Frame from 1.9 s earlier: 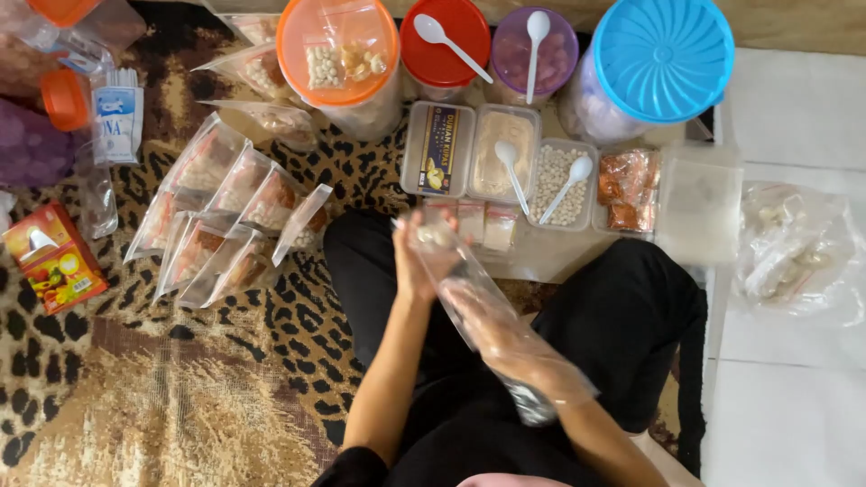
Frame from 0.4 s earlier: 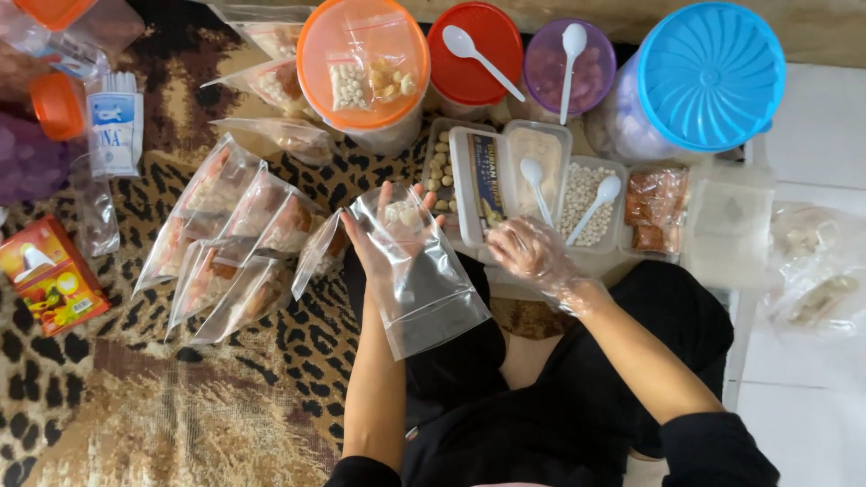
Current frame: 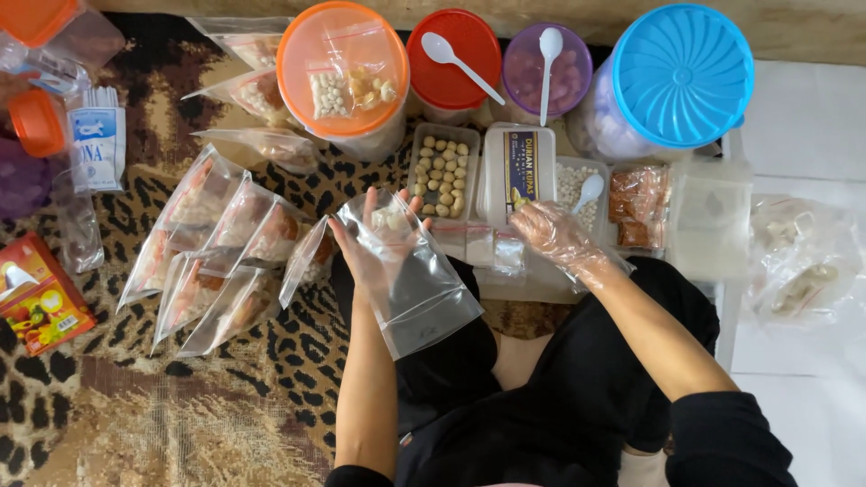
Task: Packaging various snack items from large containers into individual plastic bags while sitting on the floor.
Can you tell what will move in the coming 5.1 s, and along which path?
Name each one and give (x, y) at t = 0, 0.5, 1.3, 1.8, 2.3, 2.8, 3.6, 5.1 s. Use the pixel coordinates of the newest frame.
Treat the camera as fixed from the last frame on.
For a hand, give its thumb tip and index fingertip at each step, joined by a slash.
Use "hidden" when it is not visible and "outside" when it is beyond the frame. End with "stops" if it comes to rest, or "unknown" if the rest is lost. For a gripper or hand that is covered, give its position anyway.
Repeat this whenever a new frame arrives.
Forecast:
clear zip pouch: (406, 275) (410, 268) (408, 265) (410, 262) (409, 262) (417, 252) (489, 297) (415, 291)
white plastic spoon: (460, 66) (458, 62) (456, 180) (462, 186) (453, 181) (505, 214) (521, 324) (455, 167)
round tan snack ball: hidden hidden hidden hidden hidden (479, 218) (458, 271) (385, 219)
left hand: (327, 220)/(372, 190) (331, 214)/(372, 182) (326, 211)/(370, 182) (329, 208)/(370, 179) (328, 214)/(367, 180) (340, 210)/(370, 192) (429, 266)/(467, 261) (341, 229)/(388, 202)
right hand: (516, 222)/(519, 220) (490, 113)/(490, 102) (468, 159)/(455, 151) (459, 180)/(463, 179) (459, 173)/(455, 178) (524, 211)/(510, 208) (559, 328)/(555, 344) (579, 204)/(584, 194)

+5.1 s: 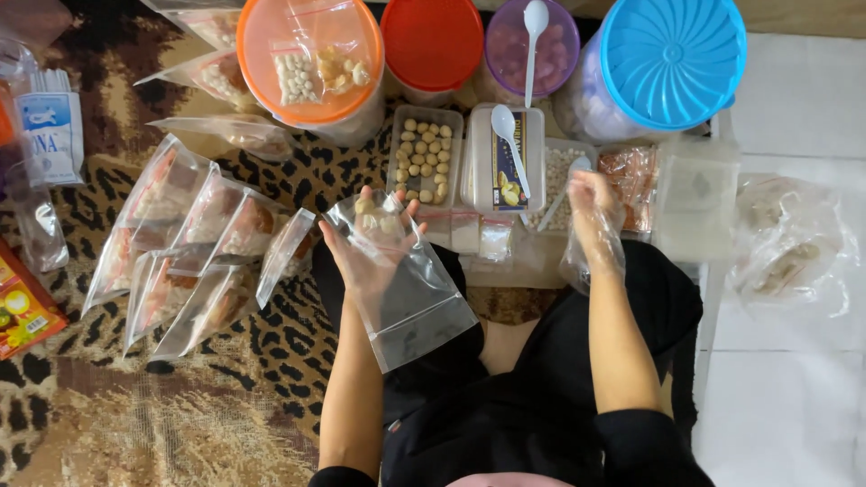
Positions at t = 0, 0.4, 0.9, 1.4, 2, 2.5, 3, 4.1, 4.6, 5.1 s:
clear zip pouch: (398, 281) (401, 282) (396, 282) (396, 280) (396, 276) (399, 281) (428, 283) (453, 295) (451, 283) (415, 281)
rectangular lid with durian label: (506, 158) (512, 162) (427, 165) (424, 157) stops
round tan snack ball: (364, 207) (364, 208) (355, 207) (355, 204) (356, 203) (346, 218) (385, 223) (420, 223) (427, 216) (395, 209)
left hand: (317, 219)/(367, 188) (317, 221)/(366, 188) (309, 224)/(356, 186) (309, 222)/(357, 183) (312, 220)/(358, 186) (313, 238)/(348, 218) (363, 237)/(393, 220) (391, 238)/(424, 207) (393, 219)/(413, 202) (352, 211)/(391, 204)
right hand: (567, 186)/(572, 176) (542, 194)/(549, 185) (456, 210)/(467, 187) (441, 193)/(459, 173) (485, 258)/(482, 258) (453, 354)/(425, 346) (477, 335)/(458, 326) (433, 308)/(422, 285) (450, 301)/(433, 271) (687, 191)/(668, 183)

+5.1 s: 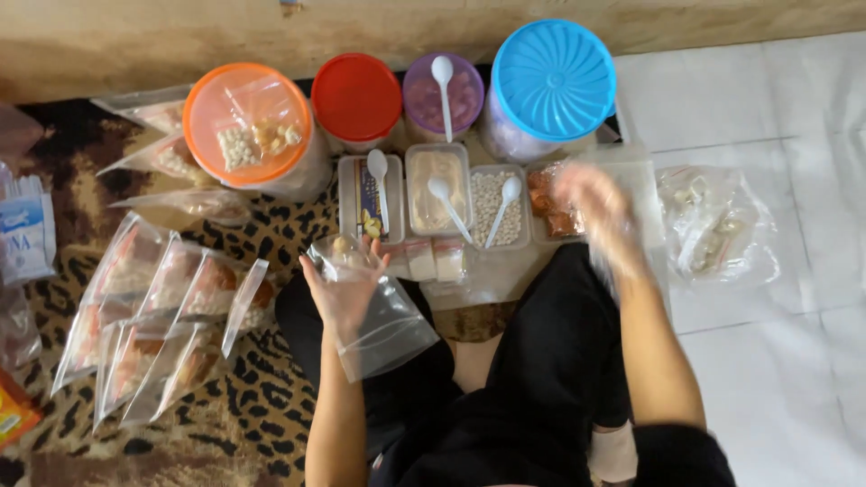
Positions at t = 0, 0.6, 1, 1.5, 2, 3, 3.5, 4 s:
clear zip pouch: (369, 308) (388, 292) (385, 296) (383, 297) (380, 298) (386, 297) stops
round tan snack ball: (341, 246) (357, 234) (354, 237) (346, 241) (343, 241) (353, 234) stops
large round blue lid: (553, 78) (556, 82) (571, 55) (308, 90) (236, 130) (243, 131) stops
left hand: (300, 254)/(337, 242) (318, 239)/(352, 232) (314, 246)/(348, 238) (306, 249)/(338, 237) (303, 249)/(338, 235) (315, 244)/(347, 232) stops
right hand: (572, 186)/(560, 182) (594, 96)/(610, 121) (626, 52)/(626, 65) (363, 105)/(380, 105) (302, 127)/(324, 155) (547, 104)/(555, 110) (529, 105)/(530, 99) (523, 120)/(527, 101)

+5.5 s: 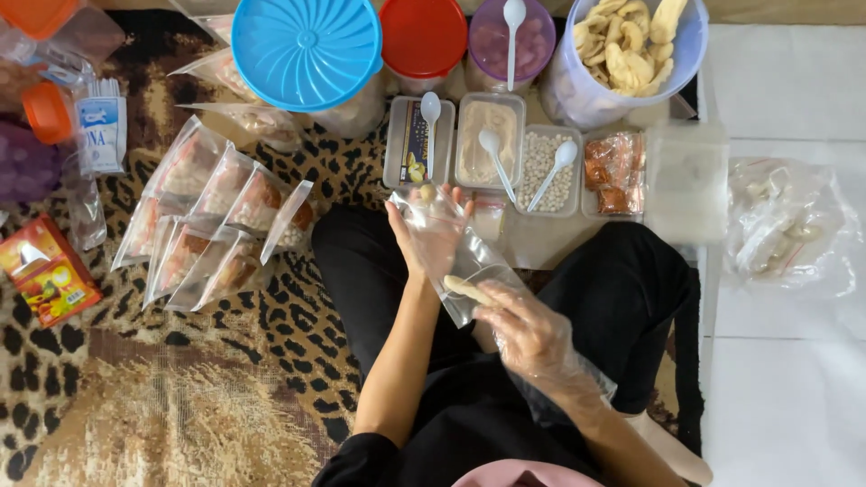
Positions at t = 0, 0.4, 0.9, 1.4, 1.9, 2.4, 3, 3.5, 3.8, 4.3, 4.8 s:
clear zip pouch: (453, 254) (454, 259) (452, 268) (456, 273) (460, 270) (459, 272) (447, 257) (445, 252) (451, 248) (448, 245) (463, 254)
round tan snack ball: (428, 193) (431, 197) (422, 209) (434, 211) hidden hidden hidden hidden hidden hidden hidden
long pale cracker: (468, 289) (454, 272) (453, 267) (441, 250) (442, 238) (444, 232) (426, 229) (427, 218) (430, 212) (424, 215) (434, 225)
long pale cracker: hidden hidden hidden hidden hidden hidden hidden (631, 57) (632, 38) (614, 95) (511, 292)
left hand: (385, 200)/(419, 191) (397, 203)/(426, 188) (390, 217)/(419, 199) (403, 217)/(428, 203) (407, 217)/(430, 202) (402, 215)/(431, 197) (383, 217)/(414, 203) (380, 205)/(419, 191) (384, 198)/(420, 187) (380, 203)/(417, 191) (392, 210)/(430, 203)
right hand: (481, 313)/(473, 312) (489, 316)/(451, 273) (494, 319)/(463, 296) (472, 306)/(433, 257) (477, 328)/(465, 258) (491, 326)/(459, 265) (536, 309)/(502, 285) (651, 61)/(657, 38) (637, 59)/(649, 67) (606, 121)/(630, 111) (517, 307)/(514, 308)

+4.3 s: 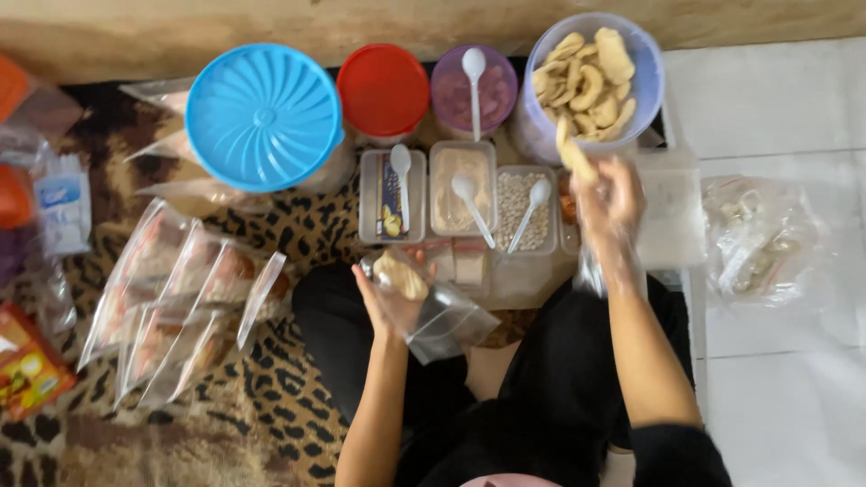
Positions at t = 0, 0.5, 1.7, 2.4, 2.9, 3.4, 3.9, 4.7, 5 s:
clear zip pouch: (428, 304) (441, 323) (454, 342) (431, 334) (396, 312) (394, 294) (403, 291) stops
large round blue lid: (264, 116) (264, 116) (264, 116) (264, 116) (264, 116) (264, 116) (342, 87) (589, 76) (593, 74)
long pale cracker: (401, 276) (411, 286) (413, 291) (399, 300) (356, 287) (359, 263) (366, 257) (373, 255) (373, 254)
long pale cracker: (575, 154) (492, 371) (433, 313) (417, 288) (371, 273) (375, 252) (383, 246) (391, 245) (390, 244)
left hand: (354, 268)/(391, 252) (366, 277)/(405, 265) (385, 287)/(430, 266) (366, 284)/(414, 264) (318, 271)/(366, 249) (315, 253)/(374, 222) (323, 244)/(375, 221) (330, 240)/(382, 218) (329, 240)/(382, 217)
right hand: (571, 178)/(594, 168) (499, 387)/(496, 387) (445, 340)/(427, 314) (454, 393)/(410, 360) (430, 429)/(401, 405) (335, 160)/(305, 149) (401, 135)/(406, 141) (567, 141)/(580, 139) (580, 102)/(564, 87)

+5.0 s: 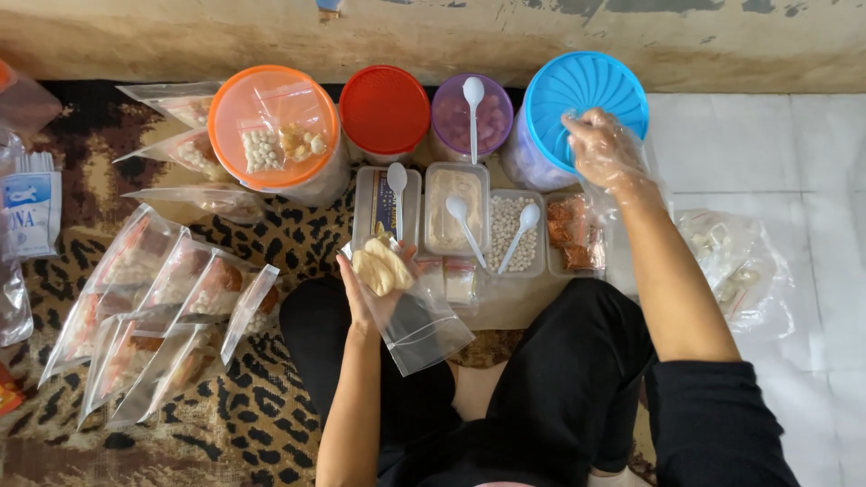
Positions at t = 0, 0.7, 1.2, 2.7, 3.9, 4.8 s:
clear zip pouch: (406, 306) (405, 311) (404, 314) (404, 309) (401, 306) (407, 326)
round red lid: (384, 110) (384, 110) (384, 110) (381, 107) (580, 123) (577, 125)
right hand: (575, 137)/(560, 122) (562, 152)/(576, 100) (567, 140)/(583, 92) (392, 146)/(397, 136) (559, 164)/(573, 151) (448, 219)/(461, 208)

